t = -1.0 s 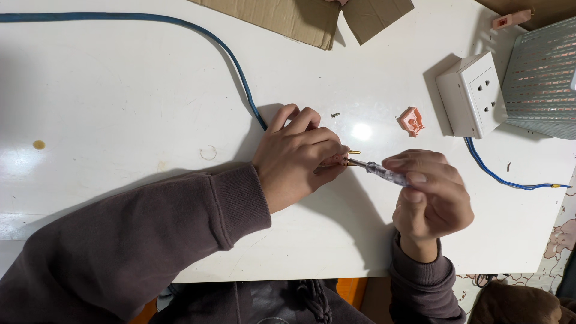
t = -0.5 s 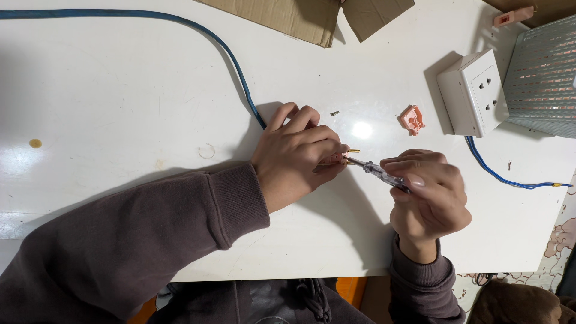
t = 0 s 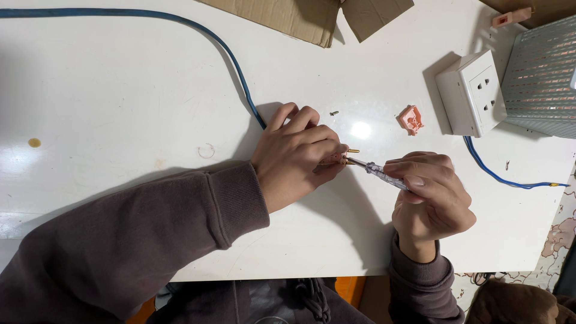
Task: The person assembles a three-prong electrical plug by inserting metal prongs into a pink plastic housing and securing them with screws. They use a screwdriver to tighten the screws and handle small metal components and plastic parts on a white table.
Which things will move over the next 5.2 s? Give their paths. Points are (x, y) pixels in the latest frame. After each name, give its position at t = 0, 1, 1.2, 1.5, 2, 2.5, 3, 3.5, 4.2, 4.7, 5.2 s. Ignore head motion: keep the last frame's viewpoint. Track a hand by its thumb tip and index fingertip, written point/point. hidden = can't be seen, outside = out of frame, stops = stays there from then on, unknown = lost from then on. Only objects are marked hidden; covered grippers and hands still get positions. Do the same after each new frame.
clear-handled tester screwdriver: (380, 173) (402, 171) (411, 180) (414, 185) (441, 119) (429, 111) (434, 108) stops
pink plastic plug cover: (409, 120) (409, 120) (409, 120) (409, 120) (409, 120) (409, 120) (409, 120) (409, 120) (409, 120) (407, 119) (439, 130)
dark blue-green electrical cable: (184, 21) (137, 16) (119, 20) (108, 27) (118, 60) (119, 39) (124, 27) (99, 11) (122, 11) stops
left hand: (346, 157)/(330, 155) (346, 167)/(341, 152) (343, 169)/(340, 152) (341, 172)/(342, 149) (342, 173)/(360, 122) (320, 171)/(328, 150) (323, 165)/(339, 149) (317, 152)/(317, 148) (310, 149)/(314, 145) (309, 148)/(310, 144) (309, 148)/(309, 144)
right hand: (417, 194)/(409, 183) (414, 175)/(429, 159) (406, 180)/(427, 165) (410, 188)/(436, 174) (442, 140)/(456, 139) (430, 133)/(443, 127) (347, 171)/(356, 150) (340, 168)/(347, 147) (427, 136)/(437, 117) (410, 133)/(424, 123) (432, 137)/(449, 119)

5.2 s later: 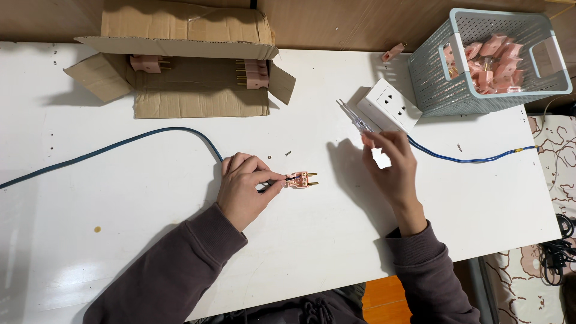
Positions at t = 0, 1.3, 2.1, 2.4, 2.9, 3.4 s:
pink plastic plug cover: (367, 139) (299, 181) stops
right hand: (366, 145)/(365, 129) (304, 192)/(300, 179) (305, 189)/(299, 176) (304, 189)/(299, 176) (303, 188)/(298, 176) (304, 187)/(303, 184)

